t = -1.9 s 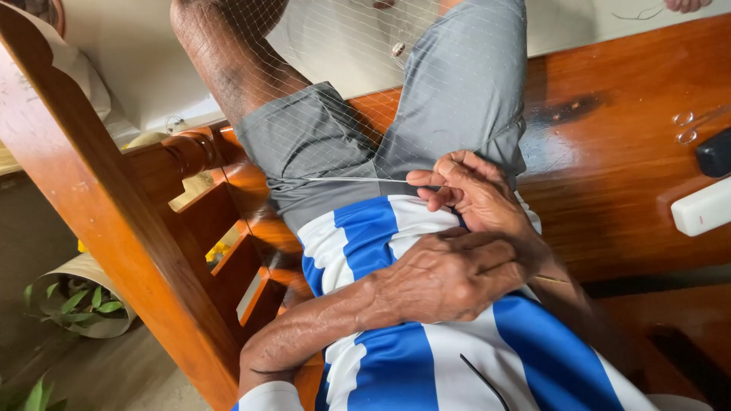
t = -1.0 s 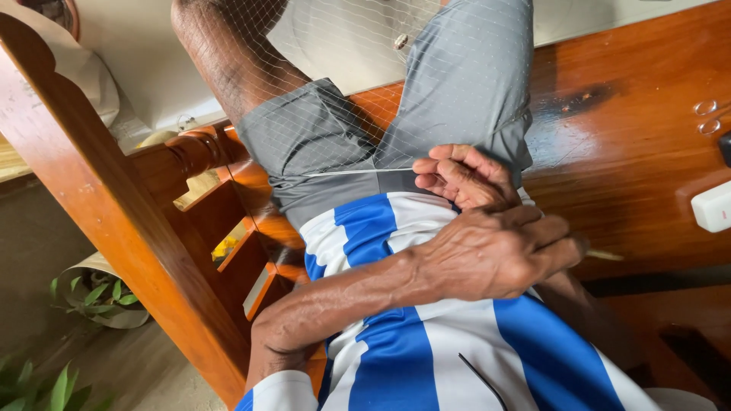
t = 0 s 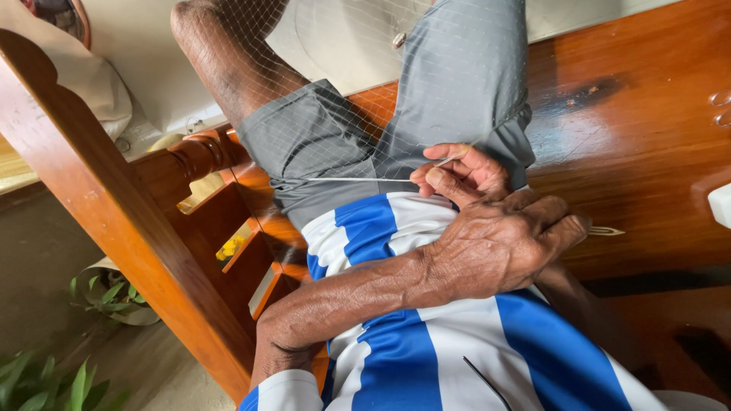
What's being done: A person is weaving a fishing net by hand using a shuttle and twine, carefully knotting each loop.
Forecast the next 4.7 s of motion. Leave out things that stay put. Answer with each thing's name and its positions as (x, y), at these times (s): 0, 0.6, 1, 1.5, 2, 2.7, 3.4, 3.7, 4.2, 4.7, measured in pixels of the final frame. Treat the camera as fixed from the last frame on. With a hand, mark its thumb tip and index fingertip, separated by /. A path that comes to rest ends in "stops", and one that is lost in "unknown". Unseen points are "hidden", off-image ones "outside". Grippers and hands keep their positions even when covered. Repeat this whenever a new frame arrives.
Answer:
wooden netting shuttle: (598, 231) (598, 232) (599, 230) (598, 230) (598, 231) (608, 203) (605, 216) (602, 214) (597, 237) (606, 214)
white mesh fishing net: (349, 89) (348, 92) (348, 93) (347, 94) (347, 95) (344, 96) stops
left hand: (554, 235)/(578, 226) (547, 231)/(571, 226) (545, 231)/(568, 228) (542, 231)/(571, 227) (541, 230)/(569, 227) (562, 205)/(574, 201) (568, 217)/(582, 213) (557, 218)/(570, 217) (544, 236)/(564, 230) (570, 236)/(591, 207)
right hand: (433, 168)/(427, 153) (428, 171)/(427, 140) (429, 172)/(427, 139) (430, 171)/(427, 138) (431, 172)/(428, 139) (433, 177)/(428, 139) (429, 183)/(422, 170) (428, 180)/(420, 173) (424, 175)/(423, 139) (427, 187)/(421, 145)

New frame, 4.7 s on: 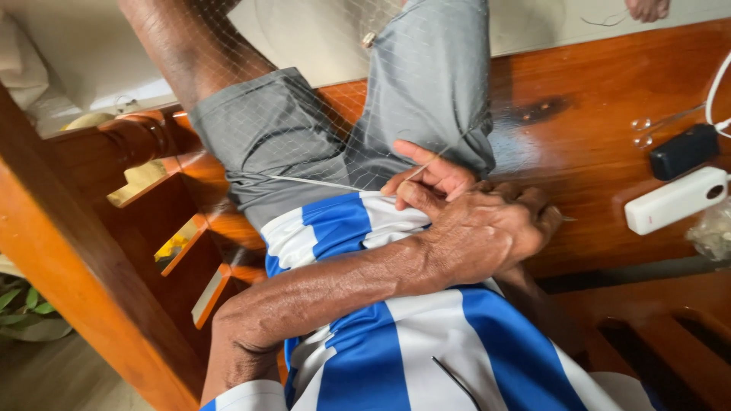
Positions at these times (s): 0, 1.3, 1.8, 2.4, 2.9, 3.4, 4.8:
wooden netting shuttle: (567, 219) (553, 257) (429, 219) (397, 194) (399, 190) (393, 196) (415, 195)
white mesh fishing net: (318, 91) (323, 93) (328, 93) (329, 96) (329, 97) (328, 94) (335, 90)
left hand: (535, 239)/(553, 212) (521, 255)/(525, 254) (412, 241)/(414, 216) (393, 216)/(397, 198) (392, 208)/(396, 195) (398, 203)/(396, 191) (405, 219)/(416, 216)
right hand: (404, 188)/(398, 146) (410, 181)/(401, 147) (413, 179)/(405, 145) (410, 180)/(407, 147) (410, 180)/(406, 148) (410, 177)/(407, 144) (419, 181)/(409, 144)

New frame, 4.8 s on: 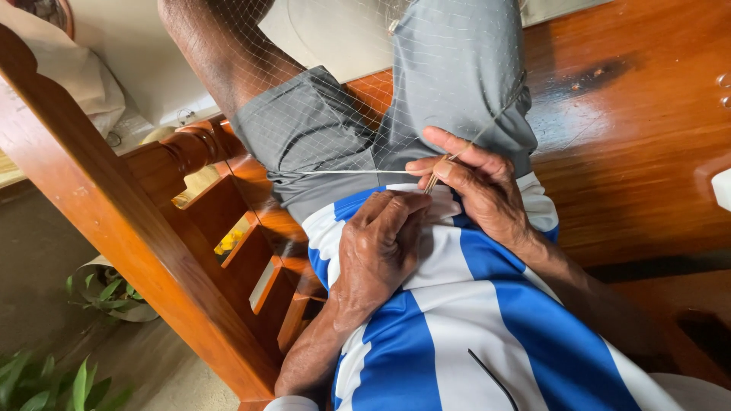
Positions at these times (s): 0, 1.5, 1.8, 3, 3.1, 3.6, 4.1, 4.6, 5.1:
wooden netting shuttle: (432, 183) (422, 164) (429, 158) (444, 149) (522, 50) (630, 89) (452, 32) (500, 41) (547, 49)
white mesh fishing net: (348, 85) (345, 79) (347, 78) (339, 75) (340, 75) (344, 82) (367, 131) (355, 110) (366, 108)
left hand: (424, 208)/(433, 205) (416, 187)/(415, 195) (422, 190)/(426, 192) (492, 83)/(484, 99) (524, 36)/(508, 64) (568, 106)/(594, 112) (439, 51)/(474, 37) (458, 27)/(498, 20) (476, 18)/(446, 61)
right hand: (439, 168)/(428, 130) (450, 152)/(422, 131) (450, 154)/(426, 128) (421, 166)/(412, 150) (422, 164)/(414, 148) (424, 182)/(447, 183) (427, 180)/(421, 148) (420, 182)/(419, 148) (422, 177)/(421, 159)

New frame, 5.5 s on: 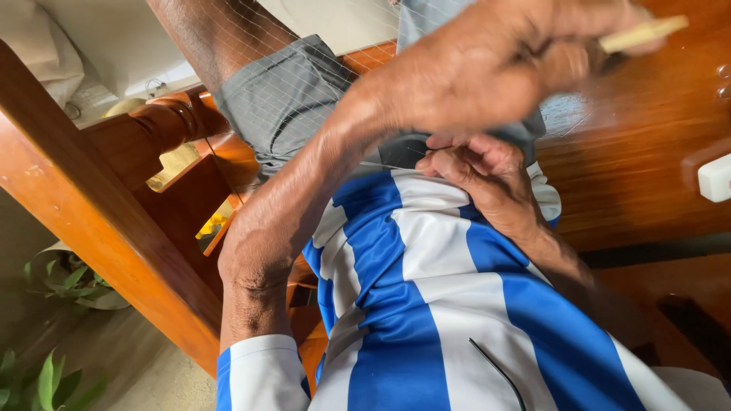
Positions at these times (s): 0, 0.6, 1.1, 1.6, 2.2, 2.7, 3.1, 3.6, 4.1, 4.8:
wooden netting shuttle: (635, 37) (422, 127) (415, 135) (426, 137) (454, 147) (515, 270) (446, 210) (461, 207) (446, 208) (426, 219)
left hand: (587, 55)/(650, 34) (416, 125)/(428, 121) (406, 132)/(415, 139) (420, 132)/(423, 137) (435, 144)/(466, 132) (509, 248)/(519, 239) (518, 269)/(516, 272) (538, 264)/(529, 276) (525, 262)/(511, 264) (513, 259)/(505, 267)
right hand: (438, 158)/(432, 147) (447, 153)/(424, 156) (442, 156)/(424, 155) (443, 156)/(425, 170) (454, 155)/(420, 168) (462, 163)/(436, 143) (474, 156)/(435, 130) (462, 163)/(427, 160) (441, 162)/(422, 145) (451, 168)/(432, 133)

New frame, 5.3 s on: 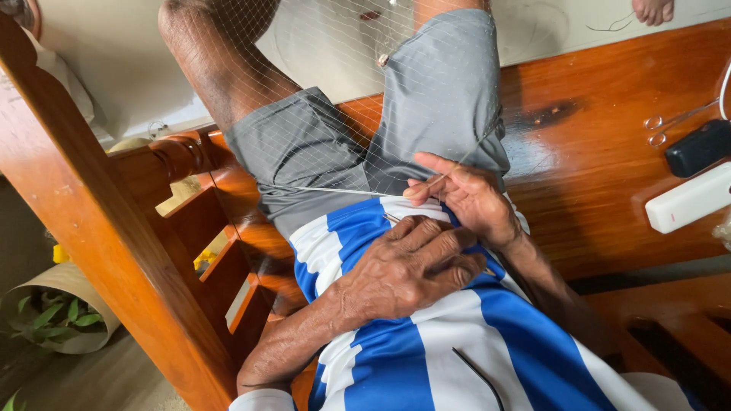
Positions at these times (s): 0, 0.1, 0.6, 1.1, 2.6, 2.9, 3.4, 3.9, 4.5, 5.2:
wooden netting shuttle: (397, 221) (399, 224) (454, 163) (358, 88) (505, 112) (537, 114) (444, 114) (357, 114) (346, 114) (406, 158)
white mesh fishing net: (340, 100) (339, 102) (335, 90) (372, 123) (340, 111) (341, 111) (345, 109) (377, 131) (375, 133) (344, 108)
left hand: (469, 258)/(471, 267) (469, 266)/(470, 273) (424, 175)/(439, 166) (376, 87)/(391, 77) (587, 146)/(607, 148) (537, 128)/(553, 129) (434, 102)/(443, 103) (355, 110)/(368, 109) (345, 113)/(353, 114) (393, 154)/(408, 156)
right hand: (459, 175)/(418, 156) (460, 175)/(418, 154) (463, 181)/(431, 154) (441, 197)/(419, 149) (447, 206)/(430, 178) (448, 207)/(432, 176) (440, 207)/(426, 169) (440, 206)/(422, 144) stops

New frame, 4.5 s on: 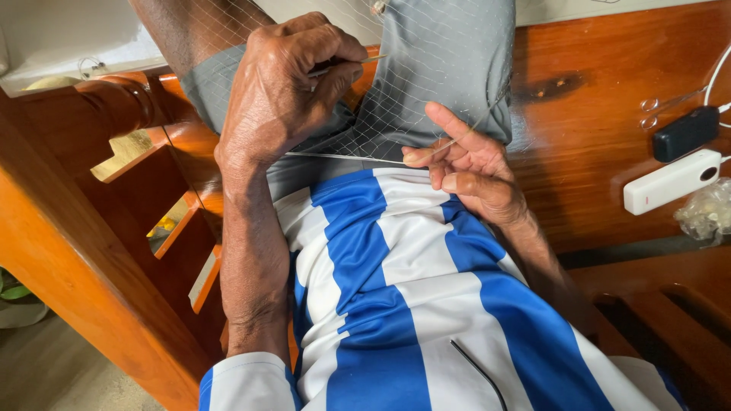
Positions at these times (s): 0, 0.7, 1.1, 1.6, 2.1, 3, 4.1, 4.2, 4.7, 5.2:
wooden netting shuttle: (349, 63) (421, 126) (431, 130) (442, 135) (496, 136) hidden hidden (439, 174) (493, 217) (476, 197)
white mesh fishing net: (377, 91) (341, 56) (342, 57) (342, 56) (336, 56) (348, 54) (344, 45) (344, 62) (337, 53) (329, 55)
left hand: (347, 62)/(359, 63) (406, 119)/(425, 123) (410, 128)/(431, 129) (423, 126)/(457, 122) (485, 141)/(501, 120) (423, 216)/(444, 200) (407, 143)/(427, 111) (432, 186)/(453, 166) (506, 210)/(508, 195) (483, 178)/(477, 167)
right hand: (446, 184)/(431, 109) (447, 183)/(429, 109) (447, 182)/(428, 108) (444, 181)/(429, 109) (452, 185)/(439, 163) (443, 192)/(442, 91) (449, 191)/(445, 90) (448, 189)/(447, 89) (453, 179)/(446, 83) (464, 200)/(450, 87)

